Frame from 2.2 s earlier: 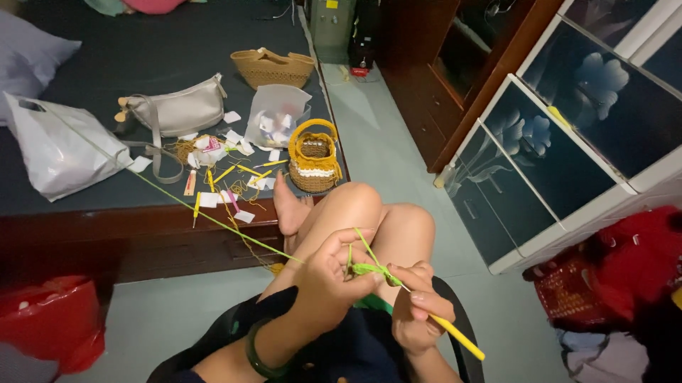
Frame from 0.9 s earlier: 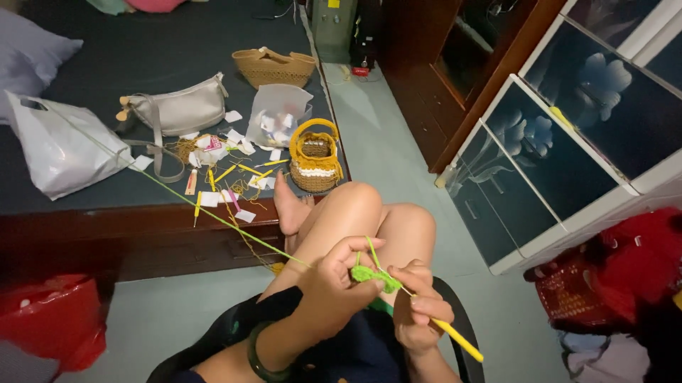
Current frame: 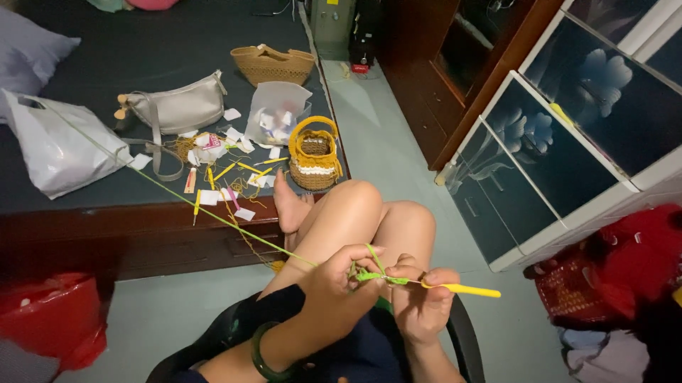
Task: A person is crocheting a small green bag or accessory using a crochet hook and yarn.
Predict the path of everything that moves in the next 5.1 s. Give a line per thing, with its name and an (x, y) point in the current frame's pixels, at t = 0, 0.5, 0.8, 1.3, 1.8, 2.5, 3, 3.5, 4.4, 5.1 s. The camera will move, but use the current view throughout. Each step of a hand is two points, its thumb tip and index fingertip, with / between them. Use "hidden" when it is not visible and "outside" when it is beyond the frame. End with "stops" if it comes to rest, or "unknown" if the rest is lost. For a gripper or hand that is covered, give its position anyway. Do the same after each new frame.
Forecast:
yellow-handled crochet hook: (442, 287) (450, 296) (454, 300) (439, 330) (425, 344) (426, 334) (439, 320) (438, 322) (436, 288) (444, 293)
left hand: (379, 277)/(381, 251) (376, 277)/(379, 251) (376, 275)/(377, 249) (371, 274)/(375, 253) (380, 280)/(376, 258) (370, 276)/(363, 245) (372, 272)/(368, 240) (373, 270)/(367, 239) (380, 279)/(379, 245) (375, 277)/(373, 249)
right hand: (444, 292)/(425, 284) (444, 300)/(425, 290) (442, 301)/(426, 289) (419, 318)/(417, 307) (415, 339)/(414, 322) (409, 323)/(402, 315) (419, 313)/(417, 302) (421, 315)/(415, 308) (439, 294)/(423, 286) (444, 297)/(425, 289)

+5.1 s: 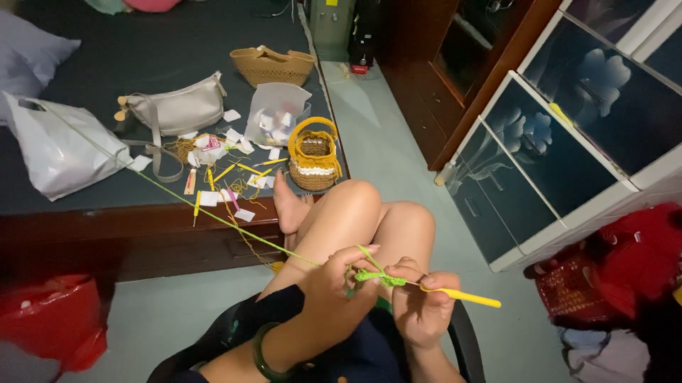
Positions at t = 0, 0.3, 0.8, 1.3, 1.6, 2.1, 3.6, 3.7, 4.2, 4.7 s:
yellow-handled crochet hook: (442, 292) (447, 296) (431, 336) (427, 336) (420, 336) (421, 335) (445, 291) (443, 290) (440, 304) (434, 290)
left hand: (373, 276)/(372, 249) (371, 277)/(369, 248) (367, 276)/(375, 252) (371, 276)/(378, 258) (374, 278)/(382, 263) (375, 276)/(365, 250) (370, 270)/(369, 240) (371, 270)/(371, 241) (378, 279)/(381, 252) (383, 283)/(382, 257)
right hand: (441, 296)/(422, 288) (444, 300)/(424, 291) (411, 323)/(409, 309) (409, 326)/(409, 314) (403, 320)/(403, 309) (404, 323)/(406, 309) (441, 295)/(423, 283) (439, 294)/(423, 283) (422, 304)/(414, 294) (428, 296)/(416, 284)

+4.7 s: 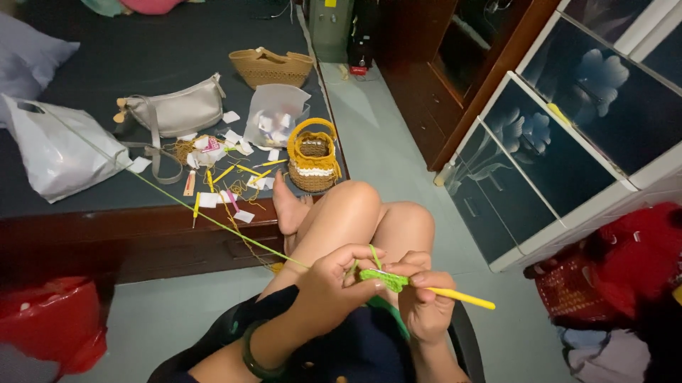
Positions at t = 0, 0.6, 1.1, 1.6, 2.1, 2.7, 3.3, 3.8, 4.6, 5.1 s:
yellow-handled crochet hook: (433, 289) (434, 276) (430, 274) (441, 284) (410, 331) (441, 302) (434, 297) (430, 306) (430, 298) (431, 282)
left hand: (382, 282)/(382, 257) (380, 282)/(381, 260) (374, 281)/(381, 258) (362, 282)/(374, 265) (362, 271)/(363, 251) (370, 275)/(371, 242) (371, 278)/(379, 258) (380, 285)/(379, 258) (377, 275)/(381, 248) (372, 275)/(379, 248)
right hand: (427, 295)/(415, 284) (440, 281)/(419, 272) (434, 278)/(415, 271) (429, 285)/(414, 279) (390, 308)/(390, 300) (422, 298)/(412, 291) (423, 299)/(414, 291) (419, 308)/(406, 308) (420, 297)/(416, 295) (427, 283)/(416, 277)

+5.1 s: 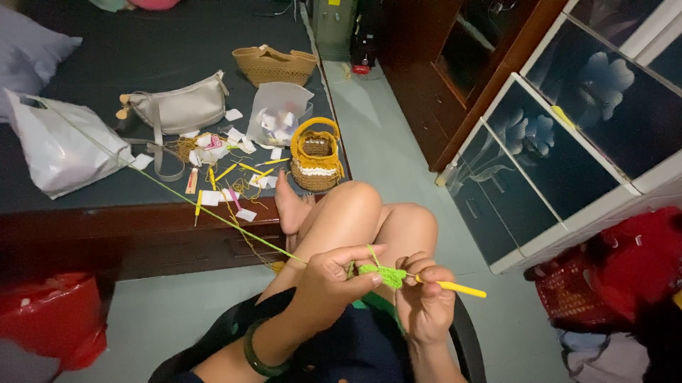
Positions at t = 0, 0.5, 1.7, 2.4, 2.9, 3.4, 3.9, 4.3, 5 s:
yellow-handled crochet hook: (437, 284) (440, 281) (435, 273) (432, 301) (436, 293) (417, 321) (440, 295) (441, 287) (447, 280)
left hand: (378, 276)/(384, 249) (369, 275)/(381, 250) (373, 280)/(383, 261) (387, 283)/(388, 267) (383, 281)/(385, 265) (385, 276)/(382, 238) (385, 277)/(385, 239) (381, 274)/(383, 239) (375, 277)/(387, 253)
right hand: (433, 285)/(422, 279) (433, 283)/(419, 279) (437, 274)/(422, 275) (418, 301)/(404, 297) (424, 295)/(413, 292) (407, 302)/(396, 301) (435, 297)/(424, 293) (435, 288)/(425, 281) (440, 284)/(424, 279)

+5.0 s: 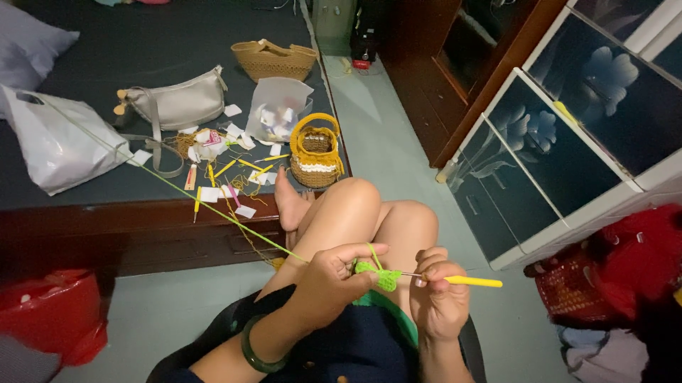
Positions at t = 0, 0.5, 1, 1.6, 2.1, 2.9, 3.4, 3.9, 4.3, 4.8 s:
yellow-handled crochet hook: (448, 279) (447, 285) (447, 275) (440, 275) (437, 271) (440, 296) (433, 291) (432, 303) (437, 285) (439, 277)
green yarn crochet piece: (379, 276) (378, 275) (377, 277) (373, 272) (375, 274) (377, 275) (386, 280) (396, 284) (386, 274) (379, 272)
left hand: (375, 275)/(387, 251) (373, 273)/(385, 246) (375, 275)/(389, 256) (380, 274)/(387, 252) (385, 278)/(387, 258) (382, 282)/(387, 261) (385, 275)/(386, 270) (391, 280)/(391, 251) (382, 275)/(375, 281) (379, 273)/(380, 273)
right hand: (441, 282)/(425, 278) (436, 285)/(424, 286) (442, 279)/(424, 276) (434, 278)/(420, 274) (438, 271)/(421, 271) (427, 294)/(421, 291) (427, 296)/(414, 288) (422, 305)/(415, 301) (435, 287)/(424, 287) (437, 279)/(425, 275)

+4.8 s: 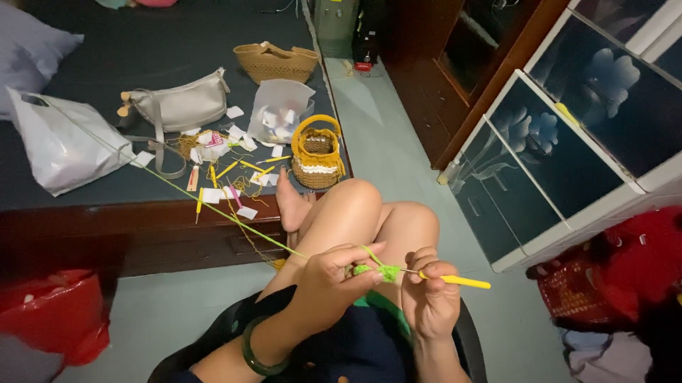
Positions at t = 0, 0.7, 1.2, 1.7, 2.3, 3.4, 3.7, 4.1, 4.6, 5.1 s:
yellow-handled crochet hook: (439, 278) (445, 288) (442, 279) (427, 274) (432, 276) (438, 271) (436, 285) (436, 290) (430, 309) (424, 297)
left hand: (380, 273)/(381, 273) (374, 275)/(385, 253) (374, 278)/(388, 257) (376, 276)/(386, 246) (377, 279)/(385, 246) (368, 281)/(390, 262) (374, 277)/(388, 266) (382, 284)/(392, 274) (385, 273)/(385, 237) (380, 278)/(386, 237)
right hand: (437, 279)/(425, 275) (434, 288)/(425, 290) (437, 282)/(423, 281) (423, 278)/(413, 271) (427, 279)/(417, 273) (439, 273)/(424, 270) (424, 286)/(416, 279) (429, 292)/(421, 285) (406, 294)/(401, 290) (413, 296)/(409, 286)

